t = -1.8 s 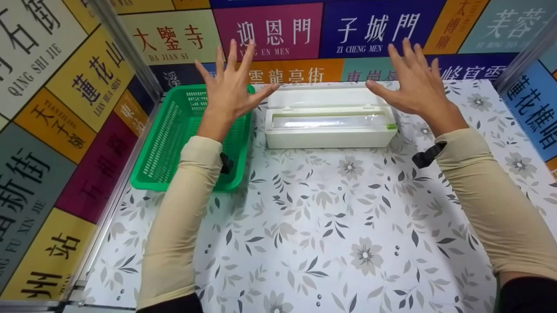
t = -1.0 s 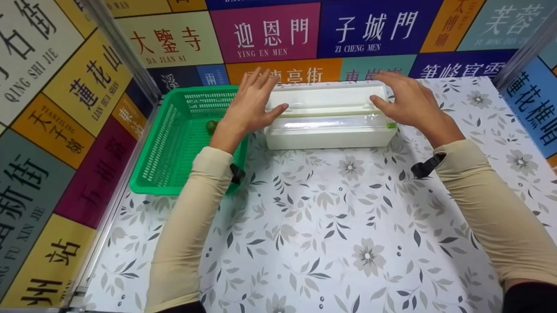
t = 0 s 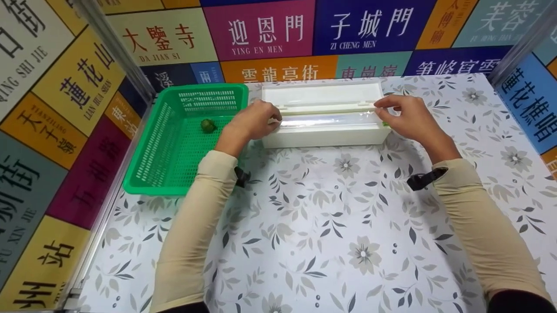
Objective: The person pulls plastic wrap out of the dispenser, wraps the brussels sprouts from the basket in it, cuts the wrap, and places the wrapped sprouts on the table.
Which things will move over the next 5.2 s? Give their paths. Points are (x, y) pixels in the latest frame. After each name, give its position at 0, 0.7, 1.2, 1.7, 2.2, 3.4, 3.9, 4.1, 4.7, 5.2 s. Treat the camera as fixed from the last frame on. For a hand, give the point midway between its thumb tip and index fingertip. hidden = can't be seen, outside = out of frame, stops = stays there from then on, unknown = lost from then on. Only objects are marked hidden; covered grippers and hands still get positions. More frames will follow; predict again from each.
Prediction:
clear plastic wrap sheet: (329, 119) (327, 119) (327, 119) (328, 118) (328, 117) (326, 109) (326, 105) (326, 104) (328, 101) (327, 95)
left hand: (286, 120) (280, 120) (283, 120) (284, 118) (283, 114) (278, 98) (276, 92) (276, 90) (275, 82) (275, 69)
right hand: (380, 105) (380, 105) (381, 102) (382, 100) (382, 99) (386, 93) (390, 88) (392, 86) (396, 82) (399, 74)

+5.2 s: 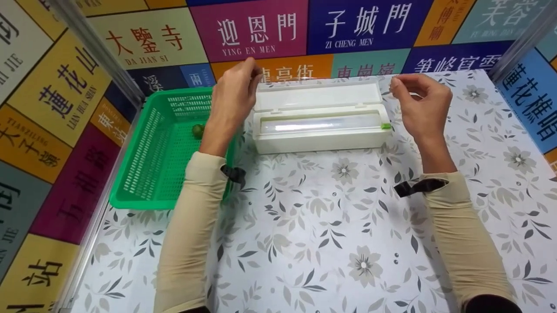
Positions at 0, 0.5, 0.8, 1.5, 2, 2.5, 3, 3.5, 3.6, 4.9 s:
clear plastic wrap sheet: (323, 100) (324, 94) (324, 91) (322, 84) (323, 79) (325, 73) (326, 85) (328, 120) (328, 126) (321, 173)
left hand: (267, 72) (268, 58) (265, 54) (257, 51) (252, 43) (247, 34) (248, 46) (255, 110) (255, 119) (273, 205)
right hand: (398, 75) (401, 67) (401, 58) (405, 37) (412, 24) (421, 15) (429, 44) (426, 122) (423, 130) (380, 194)

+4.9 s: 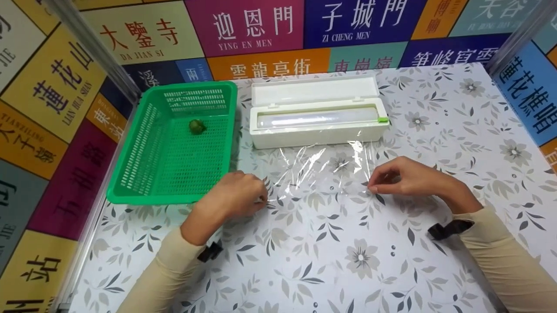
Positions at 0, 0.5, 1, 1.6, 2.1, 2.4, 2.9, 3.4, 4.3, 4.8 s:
green brussels sprout: (198, 126) (198, 126) hidden hidden hidden hidden hidden hidden (221, 96) (258, 109)
left hand: (270, 199) (275, 186) (230, 103) (216, 116) (205, 123) (206, 125) (209, 122) (211, 121) (233, 92) (270, 107)
right hand: (377, 187) (380, 196) (381, 197) (383, 193) (384, 194) stops

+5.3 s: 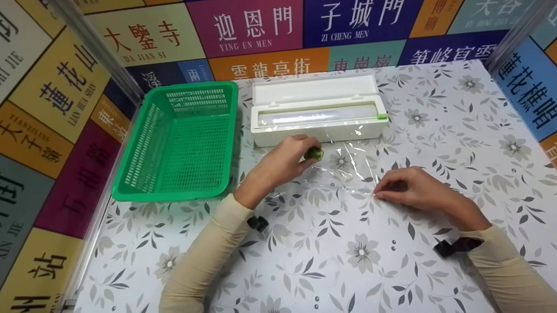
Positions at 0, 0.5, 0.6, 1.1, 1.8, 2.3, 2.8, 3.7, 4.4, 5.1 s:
clear plastic wrap sheet: (326, 167) (332, 166) (333, 166) (333, 166) (327, 157) (324, 155) (326, 156) (327, 156) (328, 156) (320, 150)
green brussels sprout: (314, 154) (321, 164) (321, 164) (320, 166) (319, 164) stops
left hand: (323, 151) (330, 163) (330, 162) (327, 158) (306, 178) (294, 167) (292, 160) (292, 160) (311, 160) (322, 160)
right hand: (381, 193) (382, 192) (382, 193) (380, 191) (383, 154) (381, 145) (381, 143) (379, 150) (371, 138) (325, 160)

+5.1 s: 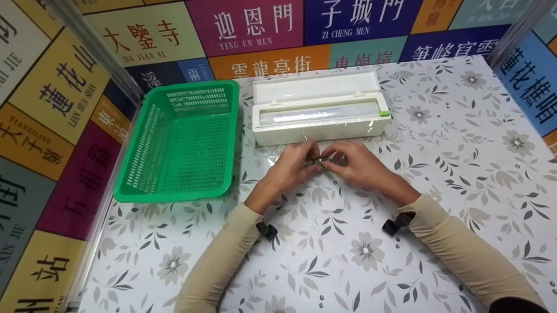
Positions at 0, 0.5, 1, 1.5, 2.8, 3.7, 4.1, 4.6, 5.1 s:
clear plastic wrap sheet: (322, 148) (324, 147) (323, 145) (324, 144) (324, 143) (338, 152) (308, 152) stops
green brussels sprout: (319, 161) (321, 160) (321, 155) (321, 153) (323, 147) (324, 146) (322, 146) stops
left hand: (324, 158) (328, 158) (327, 152) (326, 150) (325, 140) (329, 141) (345, 130) (375, 120) (398, 112)
right hand: (327, 158) (329, 158) (331, 153) (329, 149) (334, 138) (377, 109) (379, 114) stops

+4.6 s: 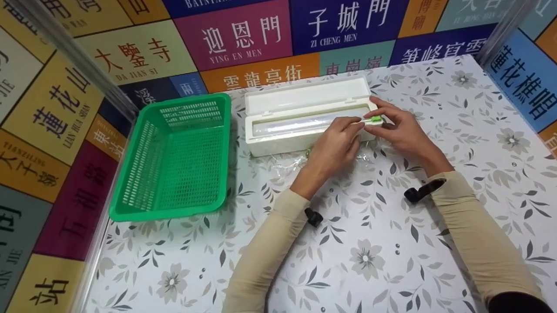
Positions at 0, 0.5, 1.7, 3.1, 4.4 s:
left hand: (367, 126) (389, 116) (372, 117) (351, 120) (322, 123)

